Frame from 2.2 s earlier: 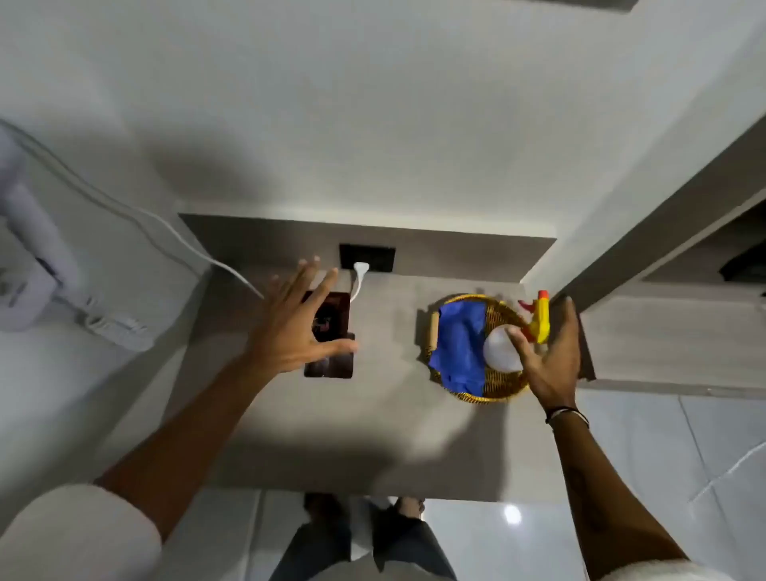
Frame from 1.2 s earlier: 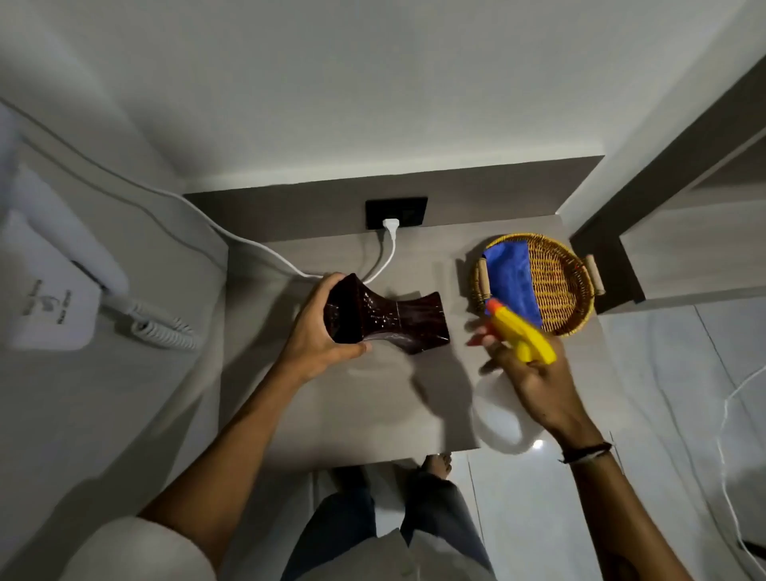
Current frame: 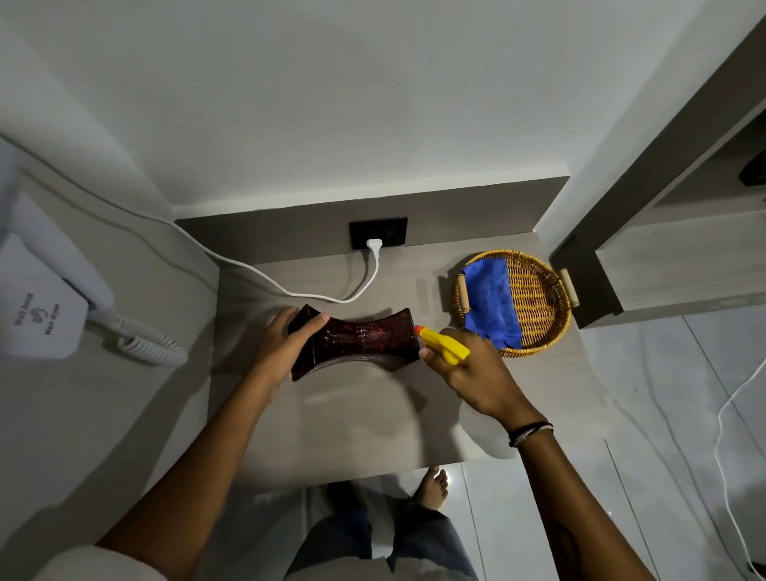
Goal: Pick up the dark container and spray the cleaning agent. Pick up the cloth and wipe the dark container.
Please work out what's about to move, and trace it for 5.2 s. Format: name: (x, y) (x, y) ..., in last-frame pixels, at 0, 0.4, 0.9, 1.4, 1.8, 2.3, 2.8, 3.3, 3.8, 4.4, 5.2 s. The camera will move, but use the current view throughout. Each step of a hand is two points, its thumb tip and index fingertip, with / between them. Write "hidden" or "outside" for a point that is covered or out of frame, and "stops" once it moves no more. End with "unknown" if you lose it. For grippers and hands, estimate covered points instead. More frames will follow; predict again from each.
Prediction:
dark red hourglass-shaped vase: (356, 340) (355, 332) (368, 332) (362, 331) (362, 329) (365, 330) (362, 334) (358, 328) (367, 330) (370, 321) (371, 319)
spray bottle with yellow trigger head: (469, 391) (435, 389) (481, 390) (461, 395) (436, 388) (468, 388) (457, 386) (444, 387) (475, 388) (555, 291) (552, 286)
left hand: (330, 316)/(319, 311) (338, 378)/(314, 304) (353, 367)/(330, 301) (347, 310)/(332, 304) (344, 368)/(327, 308) (341, 364)/(332, 311) (347, 322)/(318, 313) (351, 372)/(325, 298) (347, 365)/(338, 307) (377, 349)/(360, 274) (382, 359)/(357, 283)
right hand: (422, 348)/(440, 361) (382, 354)/(382, 350) (435, 345)/(449, 355) (413, 357)/(429, 368) (382, 354)/(404, 363) (420, 351)/(436, 358) (411, 339)/(423, 352) (394, 350)/(405, 357) (432, 350)/(449, 357) (550, 258)/(562, 241) (513, 288)/(520, 259)

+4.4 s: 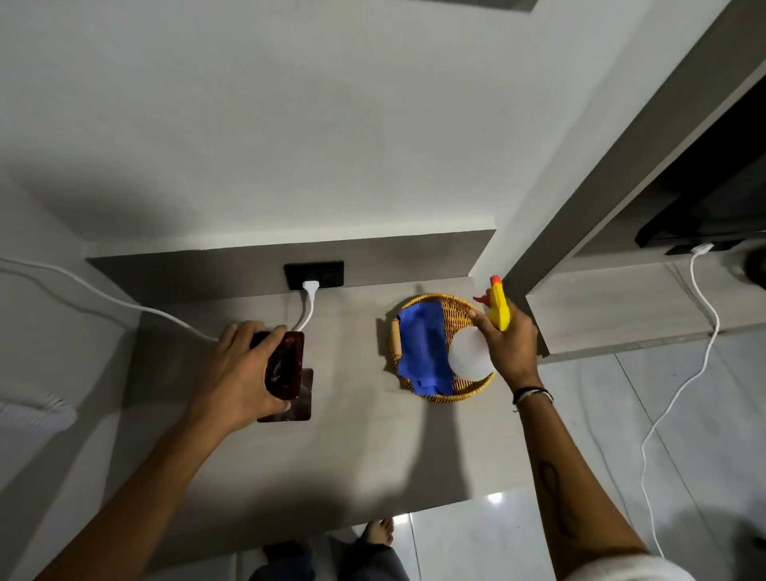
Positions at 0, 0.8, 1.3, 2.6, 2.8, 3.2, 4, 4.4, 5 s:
dark red hourglass-shaped vase: (287, 375) (289, 373) (290, 371) (274, 395) (286, 400) (284, 400) (271, 400) (268, 400) (274, 403)
blue cloth: (424, 347) (424, 347) (421, 329) (295, 400) (265, 403) (253, 399) (321, 392) (325, 386) (342, 422)
left hand: (294, 405)/(281, 324) (300, 414)/(278, 333) (308, 404)/(275, 331) (251, 431)/(245, 361) (268, 433)/(268, 373) (256, 430)/(259, 371) (249, 437)/(244, 363) (248, 435)/(241, 363) (232, 370)/(227, 346)
right hand: (470, 310)/(483, 294) (436, 339)/(443, 311) (402, 353)/(409, 315) (302, 422)/(299, 369) (290, 434)/(272, 374) (269, 433)/(256, 375) (324, 431)/(319, 377) (329, 422)/(325, 376) (358, 407)/(341, 387)

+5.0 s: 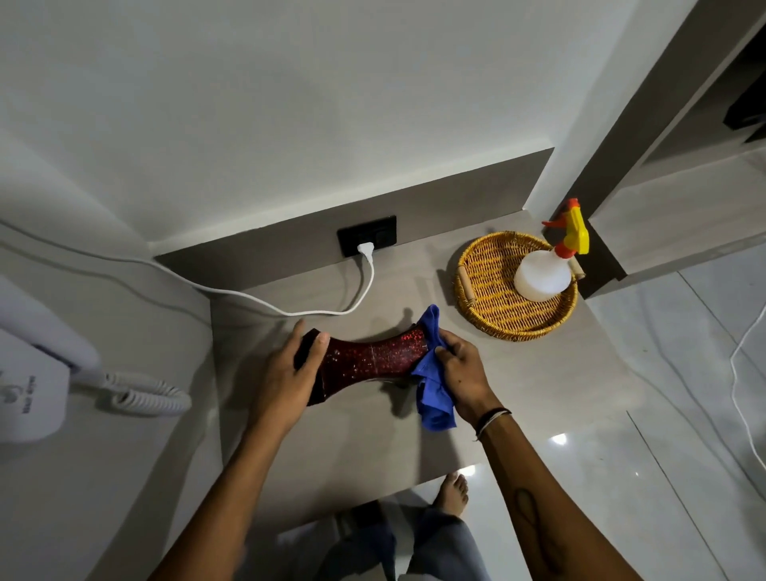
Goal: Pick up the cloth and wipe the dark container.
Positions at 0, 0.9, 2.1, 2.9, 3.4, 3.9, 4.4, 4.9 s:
dark red hourglass-shaped vase: (365, 362) (379, 352) (372, 352) (390, 350) (388, 351) (368, 352) (372, 352) (376, 359)
blue cloth: (432, 371) (360, 359) (421, 336) (438, 366) (371, 357) (384, 341) (388, 343) (444, 361)
left hand: (326, 332)/(307, 315) (357, 382)/(328, 326) (364, 386)/(319, 327) (374, 383)/(336, 310) (362, 386)/(336, 322) (356, 389)/(320, 325) (363, 388)/(327, 329) (352, 325)/(328, 341)
right hand: (445, 355)/(423, 339) (381, 390)/(360, 338) (434, 362)/(424, 320) (452, 351)/(435, 327) (387, 390)/(368, 338) (397, 376)/(382, 329) (411, 379)/(390, 335) (458, 356)/(439, 331)

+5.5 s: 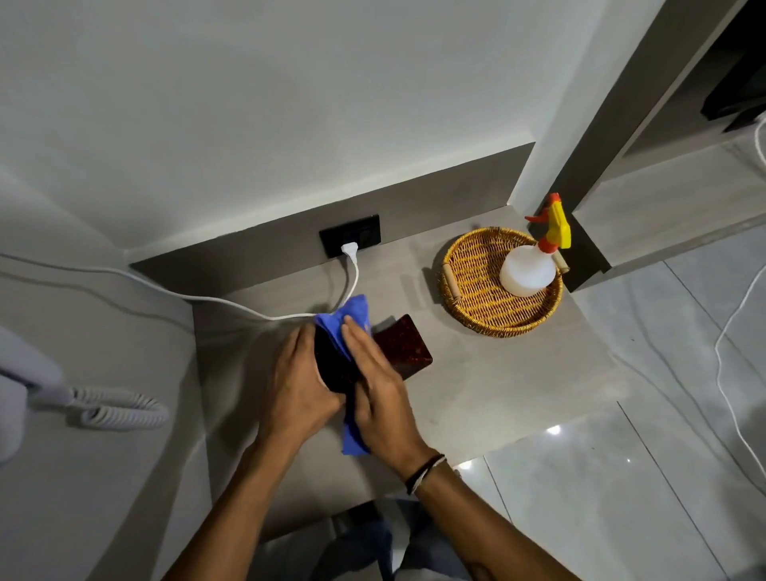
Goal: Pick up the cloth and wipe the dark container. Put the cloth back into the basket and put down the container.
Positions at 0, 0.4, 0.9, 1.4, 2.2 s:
dark red hourglass-shaped vase: (373, 353) (360, 358) (360, 355) (354, 356) (394, 320)
blue cloth: (348, 353) (408, 333) (399, 331) (389, 327) (471, 265)
left hand: (344, 386)/(322, 343) (348, 402)/(318, 347) (347, 397)/(316, 340) (342, 400)/(307, 336) (432, 354)/(373, 274)
right hand: (362, 377)/(349, 325) (416, 370)/(406, 324) (418, 373)/(398, 324) (406, 371)/(386, 323) (474, 288)/(470, 254)

